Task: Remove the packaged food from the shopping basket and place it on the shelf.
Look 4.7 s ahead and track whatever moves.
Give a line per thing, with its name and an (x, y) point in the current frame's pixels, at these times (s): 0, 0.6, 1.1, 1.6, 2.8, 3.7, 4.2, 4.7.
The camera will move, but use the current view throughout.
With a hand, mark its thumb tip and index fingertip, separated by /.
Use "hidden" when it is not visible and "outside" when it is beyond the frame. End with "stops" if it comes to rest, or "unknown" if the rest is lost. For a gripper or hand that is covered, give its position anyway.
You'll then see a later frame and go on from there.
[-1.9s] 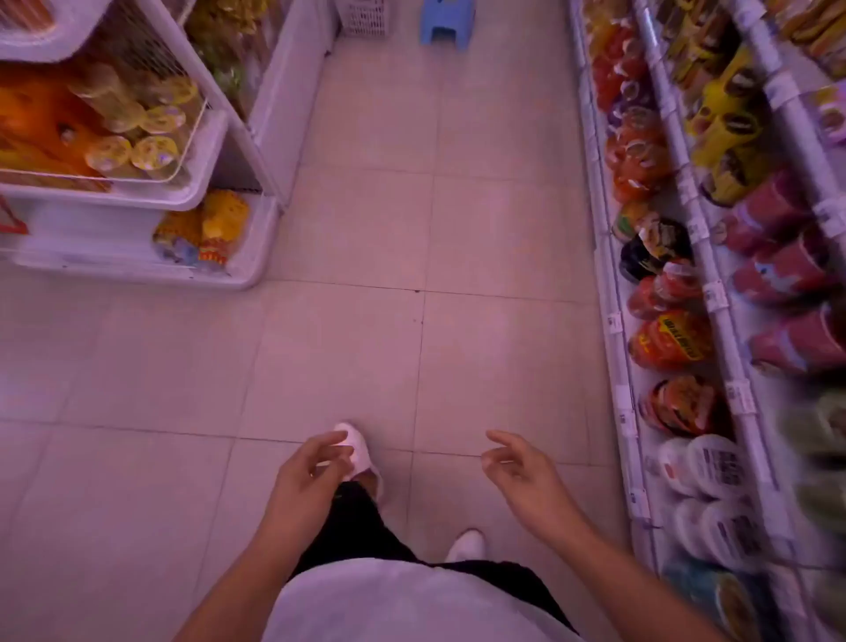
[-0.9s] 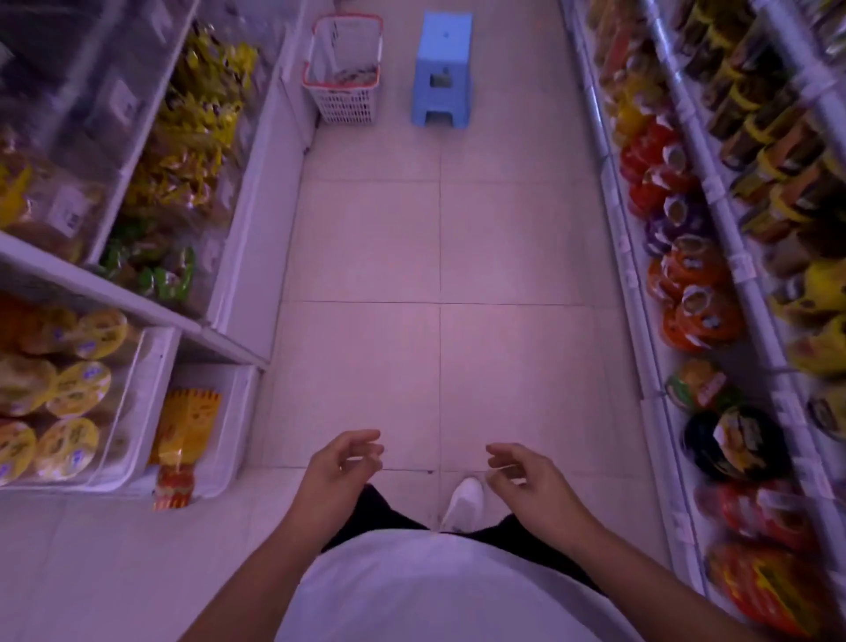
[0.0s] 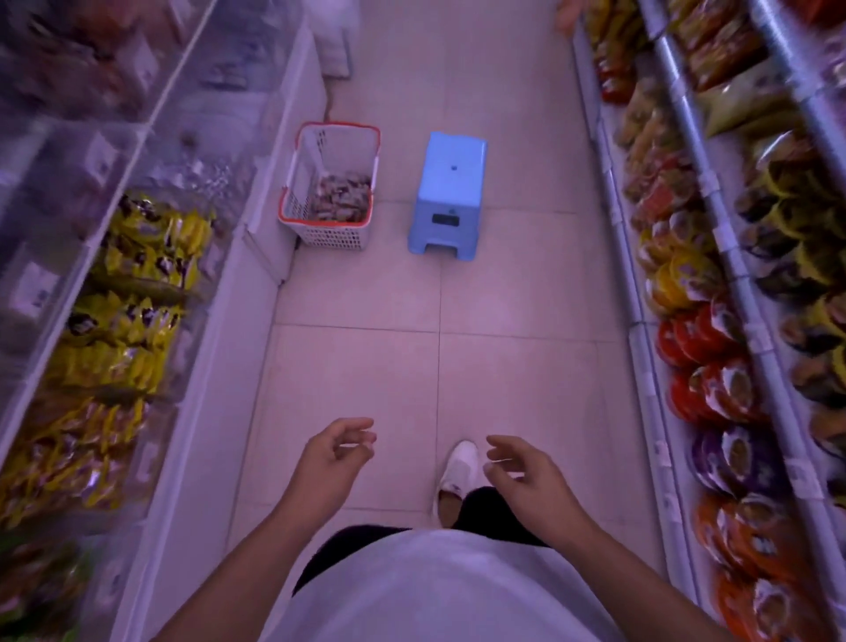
first bunch of clear-wrapped brown snacks: hidden hidden hidden hidden hidden (349, 199) (286, 125) (278, 116)
left hand: (369, 449)/(375, 427) (385, 201)/(390, 182) (389, 97)/(390, 81) (346, 77)/(342, 62) (340, 182)/(335, 187) (351, 203)/(351, 203) (282, 135)/(285, 136) (273, 107)/(269, 107)
right hand: (490, 467)/(486, 441) (464, 205)/(461, 192) (458, 101)/(452, 99) (388, 43)/(382, 47) (358, 183)/(346, 186) (351, 188)/(348, 191) (292, 113)/(285, 116) (280, 104)/(281, 109)

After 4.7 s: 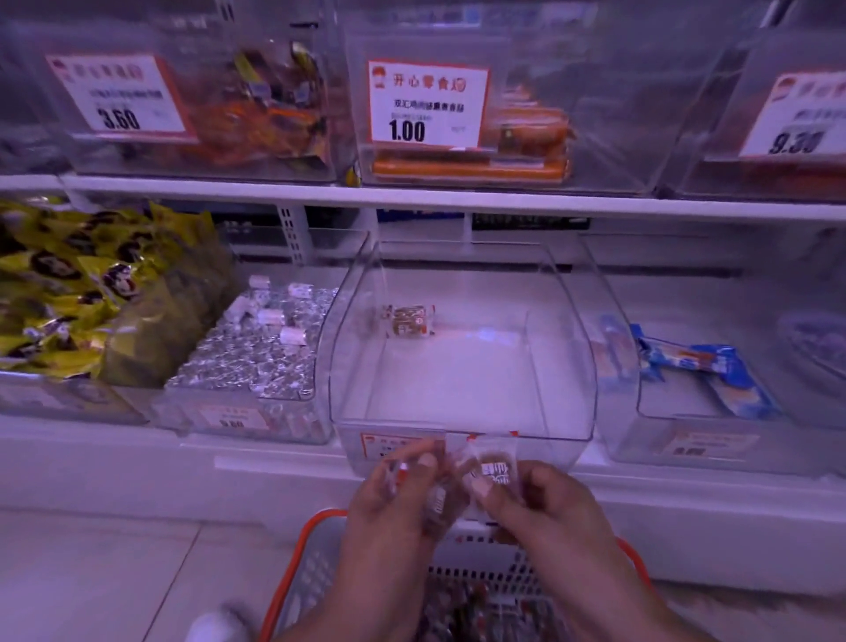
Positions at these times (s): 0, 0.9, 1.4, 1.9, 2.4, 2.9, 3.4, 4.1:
first bunch of clear-wrapped brown snacks: (465, 477) (421, 462) (404, 323) (401, 331) (402, 333) (409, 342) stops
left hand: (444, 457)/(447, 444) (481, 462)/(443, 374) (352, 370)/(319, 316) (351, 376)/(317, 312) (351, 379)/(319, 314) (352, 636)/(371, 605) outside/(333, 640) outside/(335, 638)
right hand: (470, 479)/(476, 484) (435, 490)/(398, 471) (405, 336)/(403, 310) (407, 340)/(406, 304) (413, 330)/(415, 283) outside/(410, 629) outside/(388, 589) outside/(427, 632)

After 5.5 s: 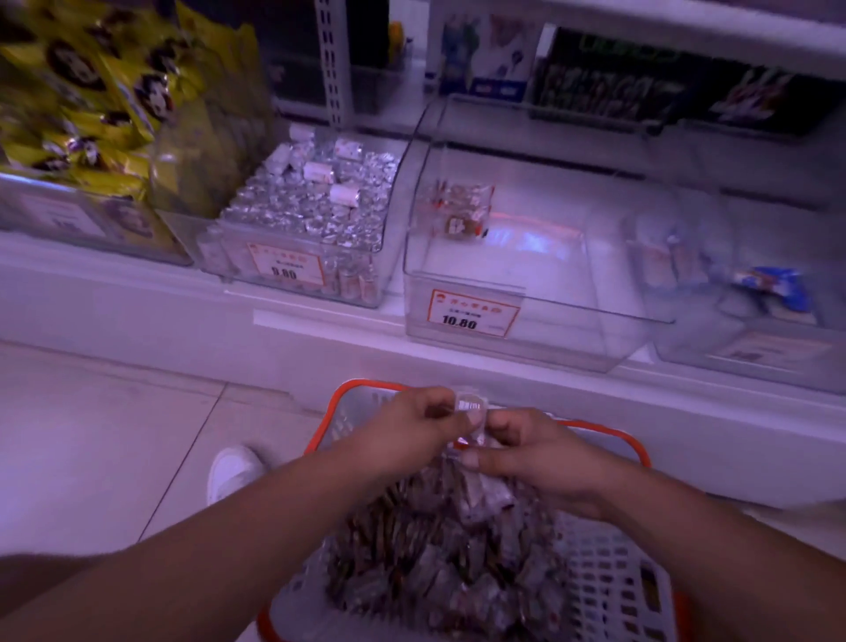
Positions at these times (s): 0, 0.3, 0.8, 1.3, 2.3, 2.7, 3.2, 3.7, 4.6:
second bunch of clear-wrapped brown snacks: (472, 443) (499, 419) (506, 383) (488, 395) (476, 409) (447, 396) (458, 406) (471, 381) (459, 230)
left hand: (476, 413)/(466, 426) (434, 403)/(442, 404) (544, 393)/(506, 356) (541, 415)/(501, 365) (479, 371)/(483, 384) (469, 370)/(464, 375) (488, 393)/(479, 382) (476, 354)/(484, 342) (405, 234)/(388, 185)
right hand: (462, 462)/(446, 440) (515, 412)/(513, 364) (491, 378)/(507, 346) (508, 381)/(496, 349) (493, 392)/(504, 359) (486, 432)/(477, 360) (497, 397)/(507, 368) (486, 390)/(449, 367) (457, 242)/(451, 209)

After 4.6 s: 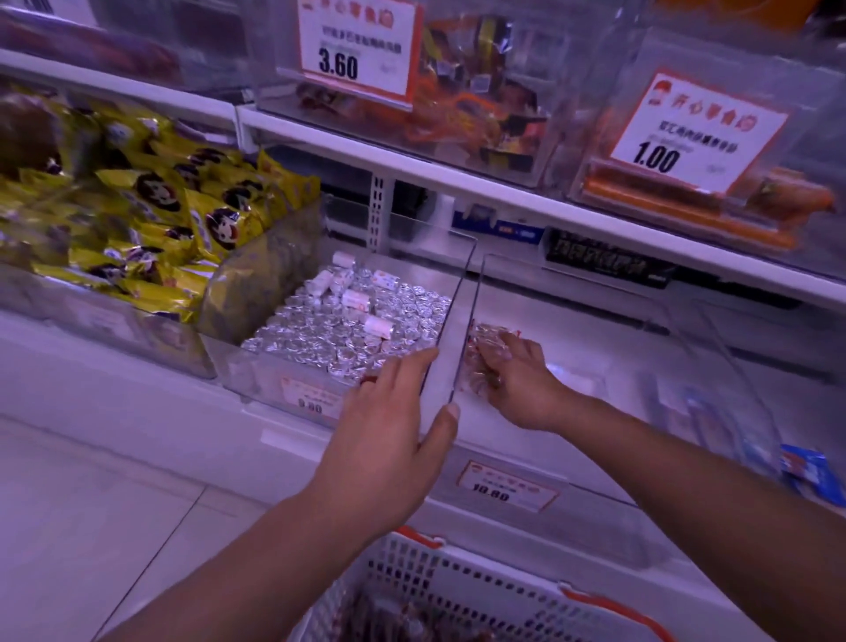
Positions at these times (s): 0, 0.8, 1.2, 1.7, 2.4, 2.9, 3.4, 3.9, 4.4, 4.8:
third bunch of clear-wrapped brown snacks: hidden hidden hidden hidden hidden hidden outside outside (580, 637) (555, 585)
left hand: (452, 401)/(437, 346) (454, 414)/(447, 360) (452, 416)/(447, 360) (457, 563)/(481, 526) outside outside outside (410, 633)/(421, 608) outside/(515, 636) (490, 587)/(534, 566)
right hand: (484, 383)/(479, 347) (467, 384)/(482, 336) (467, 391)/(486, 323) outside/(474, 628) outside outside outside outside outside/(555, 602) (568, 560)/(529, 548)

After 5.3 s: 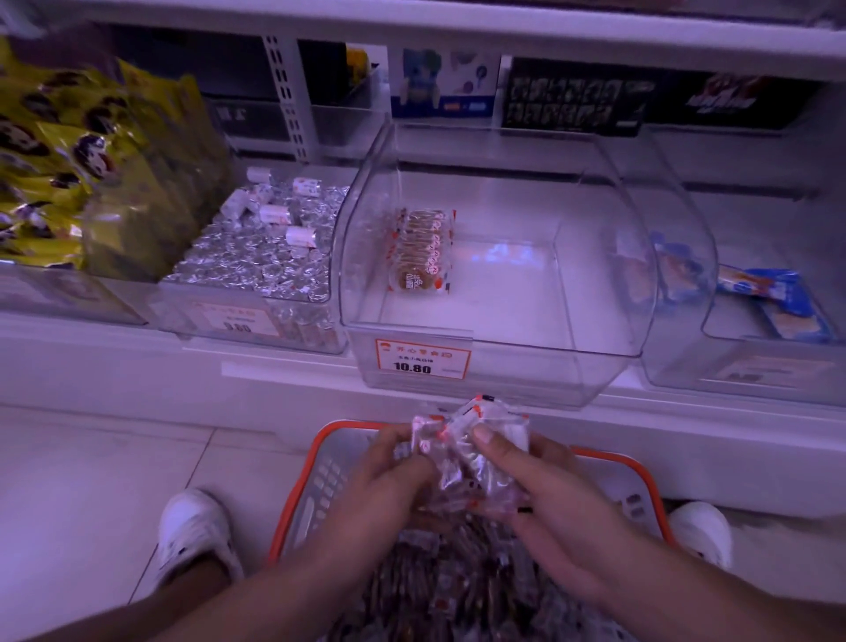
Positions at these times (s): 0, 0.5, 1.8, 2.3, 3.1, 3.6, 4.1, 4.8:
third bunch of clear-wrapped brown snacks: (465, 457) (446, 439) (411, 444) (418, 456) (424, 264) (410, 297) (394, 289) (402, 296)
left hand: (442, 472)/(445, 443) (431, 431)/(439, 429) (428, 424)/(433, 416) (417, 403)/(442, 430) (269, 275)/(286, 262) (310, 288)/(306, 253) (337, 305)/(325, 267) (334, 307)/(328, 267)
right hand: (474, 437)/(455, 431) (435, 446)/(455, 404) (447, 436)/(430, 439) (434, 460)/(390, 444) (425, 288)/(413, 255) (415, 321)/(428, 251) (400, 310)/(402, 244) (412, 318)/(398, 257)

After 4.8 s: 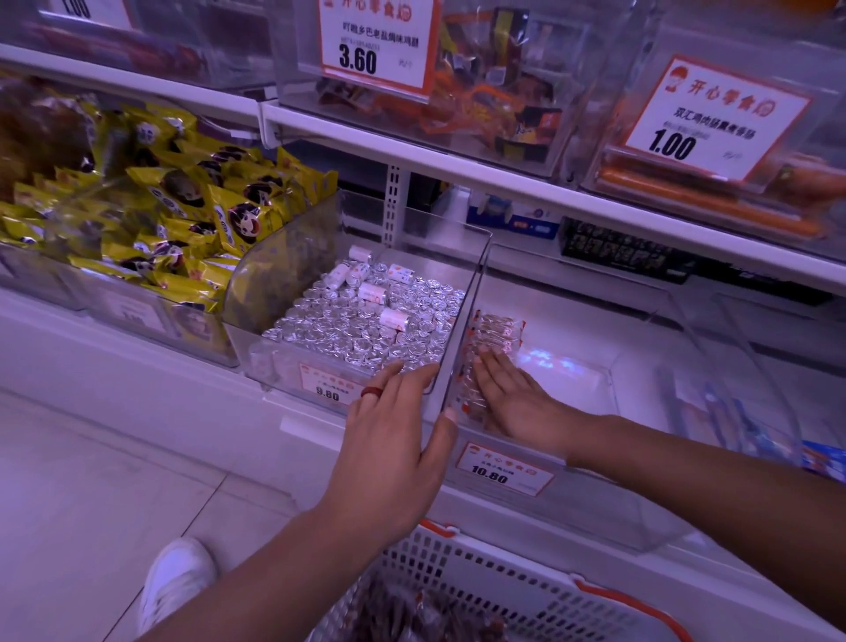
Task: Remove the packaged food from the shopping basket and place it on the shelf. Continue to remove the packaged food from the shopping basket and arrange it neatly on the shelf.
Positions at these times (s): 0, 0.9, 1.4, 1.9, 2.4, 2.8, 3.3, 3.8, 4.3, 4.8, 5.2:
fourth bunch of clear-wrapped brown snacks: hidden hidden hidden hidden hidden outside outside (499, 599) outside (526, 612) (508, 592)
left hand: (450, 406)/(440, 363) (449, 405)/(440, 363) (444, 417)/(444, 372) outside outside outside outside (504, 622)/(512, 613) outside outside/(533, 617) (505, 593)/(499, 555)
right hand: (480, 417)/(476, 356) (474, 411)/(478, 342) (575, 374)/(561, 337) outside outside outside outside (515, 623)/(506, 626) (540, 617)/(524, 626) (551, 598)/(550, 561) (550, 599)/(565, 540)

